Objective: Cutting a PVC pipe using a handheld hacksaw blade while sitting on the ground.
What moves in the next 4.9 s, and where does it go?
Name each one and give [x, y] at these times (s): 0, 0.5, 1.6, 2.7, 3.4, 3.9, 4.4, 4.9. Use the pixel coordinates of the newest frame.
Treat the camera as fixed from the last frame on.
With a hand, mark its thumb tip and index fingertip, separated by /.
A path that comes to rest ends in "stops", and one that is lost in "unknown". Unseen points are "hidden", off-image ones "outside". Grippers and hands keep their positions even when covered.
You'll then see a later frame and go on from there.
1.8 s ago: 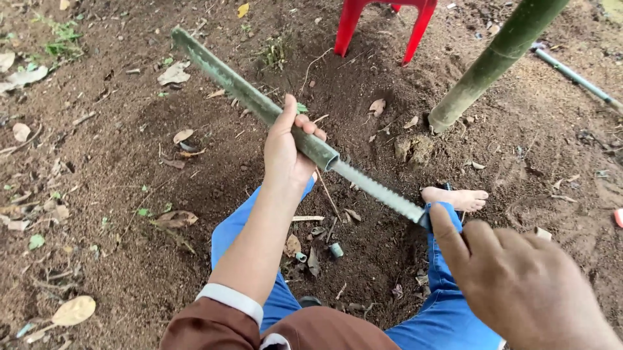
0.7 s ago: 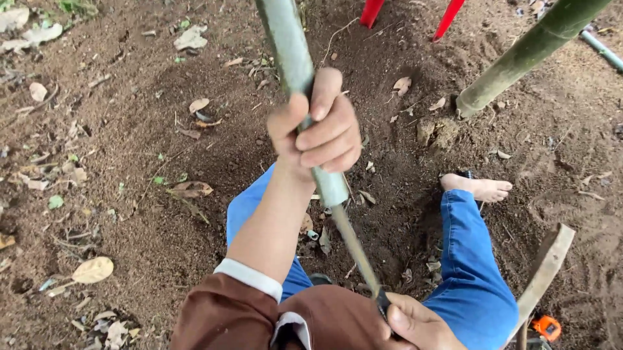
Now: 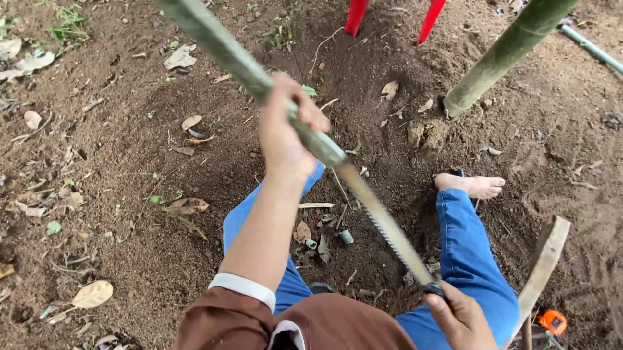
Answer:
weathered green PVC pipe: [248, 73] [239, 105] [277, 195] [322, 163] [352, 143] [342, 144] [337, 166] [334, 164]
black-handled saw blade: [391, 231] [391, 199] [389, 184] [402, 190] [399, 192] [399, 186] [413, 191] [405, 200]
left hand: [290, 82]/[293, 98] [356, 153]/[354, 137] [364, 184]/[361, 161] [353, 190]/[360, 180] [349, 196]/[348, 195] [354, 198]/[355, 186] [363, 202]/[366, 191] [365, 197]/[367, 190]
right hand: [429, 299]/[423, 300] [409, 273]/[409, 246] [416, 267]/[419, 240] [425, 263]/[417, 244] [422, 262]/[416, 244] [423, 267]/[420, 247] [440, 275]/[434, 259] [432, 279]/[425, 265]

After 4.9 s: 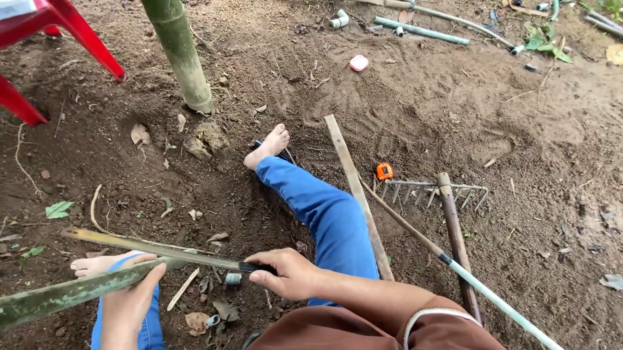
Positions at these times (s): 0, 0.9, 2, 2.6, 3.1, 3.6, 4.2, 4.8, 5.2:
weathered green PVC pipe: [90, 288] [26, 321] outside outside outside outside outside outside outside
black-handled saw blade: [170, 252] [204, 223] [197, 268] [201, 316] [215, 315] [212, 315] [205, 303] stops
left hand: [160, 269]/[158, 261] [74, 285]/[70, 269] outside outside outside outside [46, 304]/[26, 301] outside [45, 292]/[47, 301]
right hand: [253, 276]/[246, 267] [269, 261]/[255, 246] [277, 290]/[258, 281] [285, 313]/[263, 316] [292, 306]/[301, 316] [286, 324]/[280, 346] [259, 308]/[246, 316] unknown

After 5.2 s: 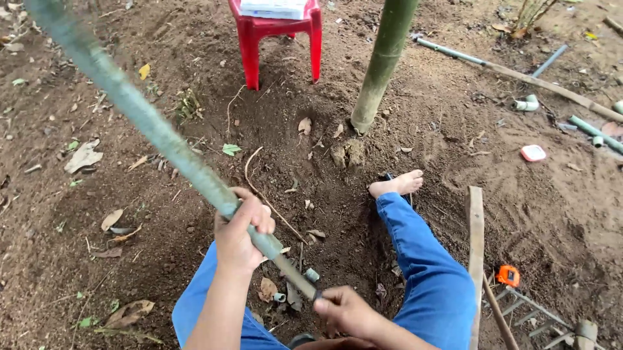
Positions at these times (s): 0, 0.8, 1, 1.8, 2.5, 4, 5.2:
weathered green PVC pipe: [161, 134] [155, 146] [157, 166] [173, 143] [172, 155] [209, 169] [101, 265]
black-handled saw blade: [292, 275] [288, 305] [304, 263] [313, 255] [311, 272] [305, 270] [392, 277]
left hand: [254, 197]/[250, 203] [216, 216]/[229, 214] [249, 206]/[246, 212] [258, 193]/[258, 200] [249, 192]/[242, 199] [264, 193]/[255, 197] [113, 254]/[118, 256]
right hand: [332, 338]/[333, 340] [326, 307]/[326, 313] [325, 285]/[327, 284] [328, 276]/[333, 283] [347, 288]/[335, 315] [322, 309]/[325, 330] [393, 299]/[391, 302]

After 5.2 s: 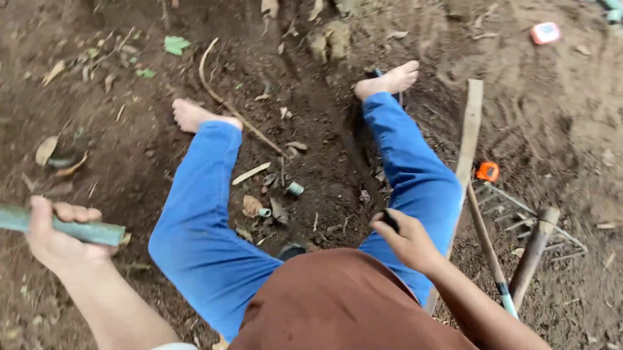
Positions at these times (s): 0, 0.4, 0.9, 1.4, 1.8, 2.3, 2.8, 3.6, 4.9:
weathered green PVC pipe: [19, 219] [53, 206] [63, 212] [208, 182] [197, 198] [188, 233] [203, 245] outside [26, 162]
black-handled saw blade: [378, 204] [322, 209] [307, 198] [311, 177] [344, 146] [352, 160] [365, 147] [315, 177] [279, 236]
left hand: [32, 204]/[42, 204] [78, 196]/[84, 195] [103, 202]/[115, 205] [289, 216]/[286, 207] [317, 231]/[313, 214] [329, 238]/[323, 218] [323, 233]/[318, 218] [88, 178]/[37, 155] [114, 177]/[92, 155]
right hand: [378, 226]/[375, 228] [357, 247]/[355, 245] [354, 244]/[351, 239] [325, 245]/[326, 226] [336, 231]/[335, 221] [342, 222]/[343, 225] [346, 217]/[343, 220] [357, 248]/[346, 231] [360, 250]/[353, 230]

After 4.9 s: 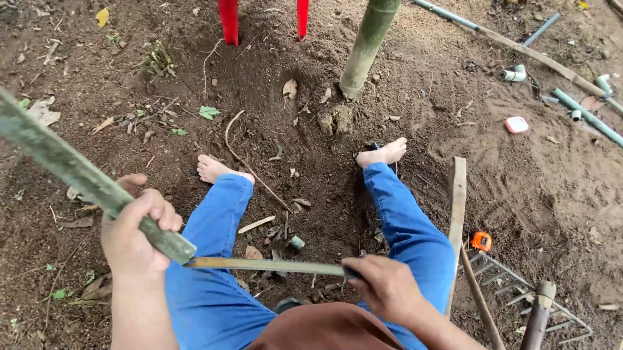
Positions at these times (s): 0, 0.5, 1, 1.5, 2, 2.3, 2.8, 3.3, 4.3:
weathered green PVC pipe: [88, 180] [80, 187] [111, 219] [143, 205] [138, 208] [102, 212] [69, 156] [66, 136] [30, 191]
black-handled saw blade: [277, 265] [283, 260] [253, 272] [249, 275] [274, 238] [270, 245] [274, 261] [280, 250] [295, 210]
left hand: [148, 198]/[135, 179] [99, 195]/[116, 182] [90, 231]/[110, 207] [168, 206]/[169, 196] [193, 206]/[172, 191] [164, 195]/[162, 202] [212, 204]/[198, 203] [222, 202]/[206, 198] [195, 192]/[178, 193]
right hand: [352, 282]/[345, 262] [357, 272]/[356, 250] [318, 302]/[307, 317] [292, 293]/[296, 324] [318, 258]/[333, 252] [320, 259]/[332, 249] [313, 274]/[321, 306] [314, 266]/[319, 290] [342, 210]/[344, 201]

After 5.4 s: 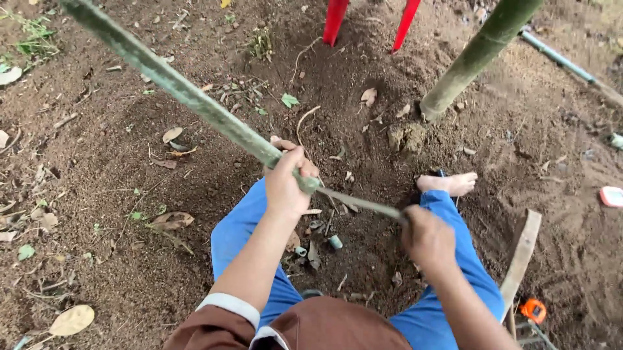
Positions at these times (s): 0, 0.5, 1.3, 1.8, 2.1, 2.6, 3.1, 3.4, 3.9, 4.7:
weathered green PVC pipe: [195, 99] [247, 92] [162, 108] [136, 107] [113, 119] outside [149, 127] [166, 117] [175, 112] [178, 103]
black-handled saw blade: [362, 203] [340, 233] [350, 203] [335, 205] [321, 210] [482, 173] [365, 212] [343, 222] [342, 230] [324, 226]
left hand: [300, 150]/[287, 146] [323, 168]/[315, 162] [284, 149]/[267, 146] [244, 140]/[235, 137] [217, 143]/[208, 138] [58, 150]/[52, 143] [177, 126]/[189, 124] [200, 123]/[209, 127] [227, 125]/[222, 119] [237, 122]/[228, 111]
right hand: [400, 226]/[404, 225] [354, 266]/[360, 286] [412, 229]/[404, 209] [392, 236]/[387, 218] [379, 240]/[371, 219] [446, 237]/[442, 236] [396, 272]/[389, 253] [384, 275]/[382, 259] [371, 275]/[367, 264] [366, 277]/[361, 264]

